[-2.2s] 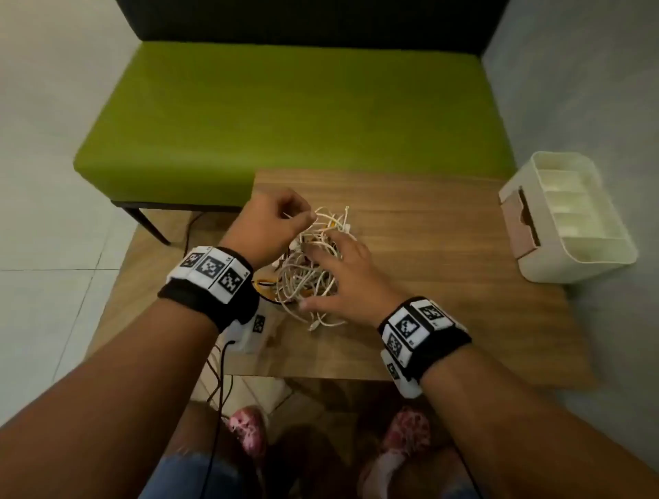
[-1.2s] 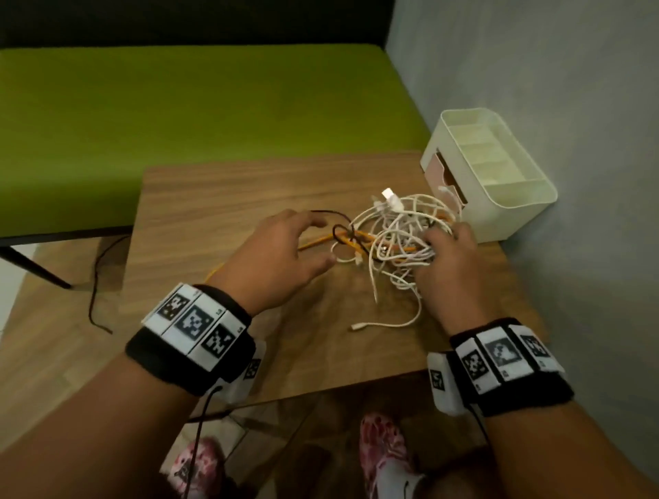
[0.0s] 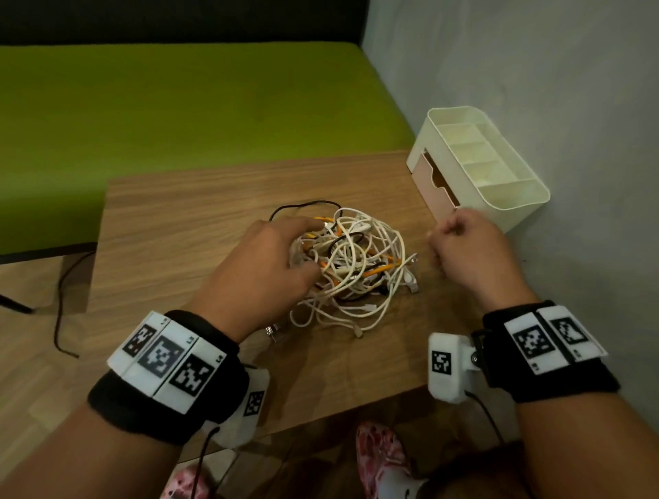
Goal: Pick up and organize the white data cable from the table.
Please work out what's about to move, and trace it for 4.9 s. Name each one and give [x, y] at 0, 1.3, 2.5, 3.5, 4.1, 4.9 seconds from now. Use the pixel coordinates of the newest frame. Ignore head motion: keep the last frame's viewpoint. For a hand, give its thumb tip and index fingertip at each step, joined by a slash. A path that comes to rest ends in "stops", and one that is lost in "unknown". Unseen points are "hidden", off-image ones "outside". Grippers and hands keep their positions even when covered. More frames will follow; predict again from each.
tangled bundle of cables: [352, 265] [356, 299] [333, 294] [338, 282] [335, 280] [346, 275]
white USB cable: [414, 257] [362, 178] [316, 216] [312, 193] [311, 210] [264, 236]
orange USB cable: [373, 270] [252, 262] hidden [299, 296] [308, 291] [305, 288]
left hand: [316, 262]/[328, 221] [382, 171]/[402, 176] [342, 233]/[314, 252] [320, 201]/[309, 245] [326, 206]/[302, 247] [247, 245]/[245, 267]
right hand: [429, 230]/[432, 235] [337, 255]/[330, 244] [337, 219]/[331, 208] [344, 215]/[335, 183] [330, 212]/[319, 166] [372, 207]/[361, 205]

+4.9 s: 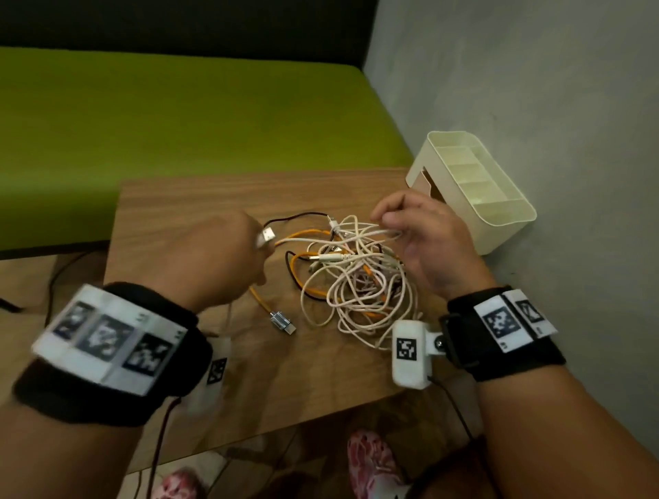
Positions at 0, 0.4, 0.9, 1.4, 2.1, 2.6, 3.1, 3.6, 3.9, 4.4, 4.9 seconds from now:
tangled bundle of cables: [358, 278] [353, 298] [349, 290] [348, 295] [350, 295] [347, 283] [352, 297] [362, 286] [371, 294] stops
white USB cable: [283, 239] [333, 242] [283, 167] [325, 222] [327, 228] [277, 135] [254, 172] [261, 145] [295, 201] [345, 415] [375, 420]
left hand: [265, 248]/[261, 268] [331, 251]/[351, 212] [247, 131]/[264, 171] [316, 230]/[319, 243] [336, 226]/[332, 229] [238, 110]/[257, 144] [321, 216]/[348, 164] [222, 93]/[240, 145] [288, 169]/[292, 208] [390, 222]/[388, 193] [399, 264]/[424, 250]
right hand: [384, 216]/[375, 214] [345, 243]/[343, 238] [346, 234]/[343, 233] [338, 217]/[330, 217] [336, 223]/[324, 216] [343, 233]/[341, 229] [336, 228]/[335, 231] [358, 242]/[358, 221] [336, 221]/[335, 185] [391, 399]/[390, 383] [363, 446]/[328, 439]

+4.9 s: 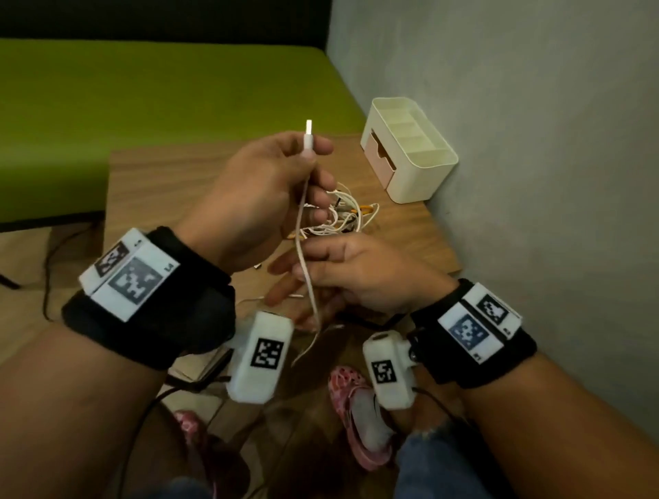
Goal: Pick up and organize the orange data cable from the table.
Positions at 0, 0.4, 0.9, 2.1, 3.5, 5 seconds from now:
tangled bundle of cables: [338, 214] [338, 214] [338, 214] [338, 214] [311, 205] [303, 203]
white USB cable: [303, 257] [265, 278] [222, 274] [262, 237] [232, 236] [214, 235]
orange USB cable: [355, 211] [355, 211] [222, 203] [247, 175] [251, 151] [236, 142]
left hand: [310, 154]/[330, 150] [233, 169]/[247, 170] [210, 180]/[226, 187] [246, 140]/[261, 162] [244, 150]/[232, 169] [205, 133]/[216, 162]
right hand: [295, 271]/[273, 270] [275, 238]/[272, 236] [238, 266]/[247, 251] [269, 196]/[270, 173] [302, 189]/[306, 166] [297, 172]/[296, 176]

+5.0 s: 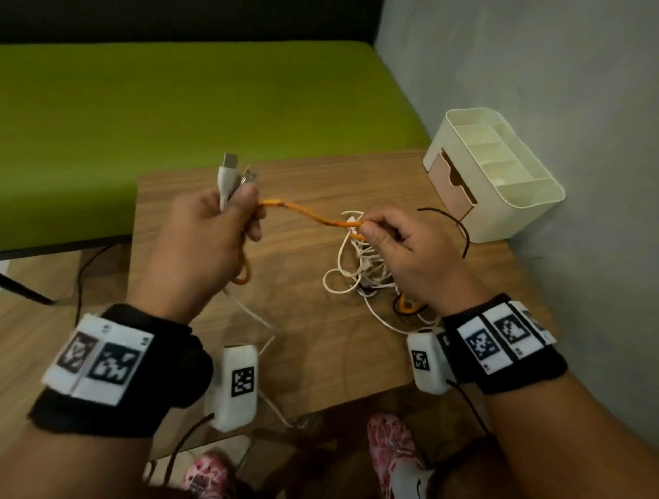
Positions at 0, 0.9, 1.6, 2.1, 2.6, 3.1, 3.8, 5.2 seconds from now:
tangled bundle of cables: [373, 268] [362, 267] [357, 274] [364, 261] [352, 277] [353, 252] [361, 262] [345, 259]
white USB cable: [259, 322] [289, 327] [306, 339] [261, 335] [296, 344] [276, 316] [262, 327] [278, 329]
orange USB cable: [299, 210] [321, 237] [328, 279] [286, 226] [337, 246] [290, 238] [293, 223] [324, 272]
left hand: [250, 183]/[264, 221] [279, 171]/[294, 213] [344, 208]/[345, 233] [270, 213]/[265, 237] [342, 223]/[338, 240] [261, 170]/[277, 202] [265, 201]/[278, 232] [303, 195]/[312, 232]
right hand: [364, 224]/[360, 227] [355, 232]/[358, 244] [351, 218]/[346, 219] [363, 219]/[355, 213] [340, 245]/[345, 236] [373, 267]/[383, 265] [365, 217]/[349, 214] [385, 224]/[381, 168]

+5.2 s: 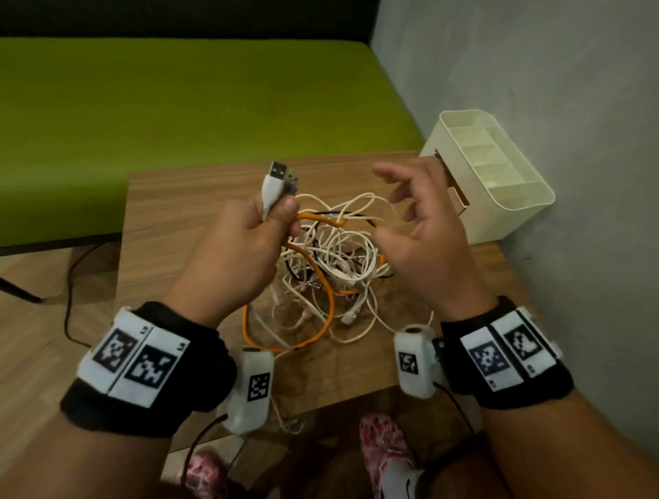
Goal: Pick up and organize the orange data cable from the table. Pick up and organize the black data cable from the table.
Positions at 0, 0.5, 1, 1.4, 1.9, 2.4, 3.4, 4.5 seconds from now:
tangled bundle of cables: [335, 259] [331, 261] [342, 276] [347, 258] [345, 268] [359, 259] [490, 413] [379, 263]
white USB cable: [268, 329] [259, 335] [301, 339] [276, 330] [276, 352] [250, 300] outside [336, 367]
orange USB cable: [314, 273] [305, 256] [324, 311] [321, 269] [325, 293] [291, 248] outside [343, 356]
left hand: [293, 196]/[303, 232] [267, 189]/[276, 225] [336, 213]/[341, 223] [291, 171]/[302, 215] [312, 214]/[314, 228] [229, 151]/[246, 185] [572, 231]/[573, 305] [346, 251]/[363, 254]
right hand: [376, 225]/[371, 169] [358, 215]/[348, 217] [336, 232]/[331, 231] [362, 225]/[360, 227] [345, 232]/[342, 227] [390, 239]/[382, 224] [505, 484]/[447, 330] [386, 234]/[382, 224]

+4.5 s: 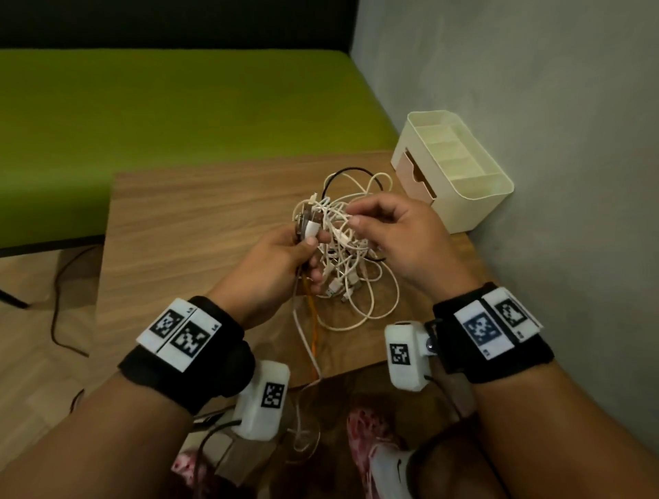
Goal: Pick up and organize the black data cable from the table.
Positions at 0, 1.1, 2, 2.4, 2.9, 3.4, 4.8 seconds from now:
tangled bundle of cables: [345, 247] [342, 239] [341, 230] [340, 245] [337, 248] [323, 241] [331, 244]
white USB cable: [306, 345] [304, 331] [311, 329] [324, 325] [324, 324] [286, 283] [271, 291]
orange USB cable: [313, 334] [302, 338] [305, 338] [310, 327] [310, 322] [291, 274] [268, 270]
off-white USB cable: hidden [363, 229] [375, 210] [334, 210] [323, 212] [281, 261] [296, 259]
left hand: [315, 237]/[331, 239] [301, 225]/[318, 231] [311, 222]/[326, 227] [319, 211]/[330, 215] [326, 215]/[338, 207] [244, 147]/[262, 170] [284, 176]/[285, 202]
right hand: [351, 220]/[346, 210] [358, 228]/[374, 215] [387, 201]/[390, 206] [333, 220]/[338, 214] [334, 213]/[332, 203] [324, 247]/[322, 248] [333, 210]/[326, 230]

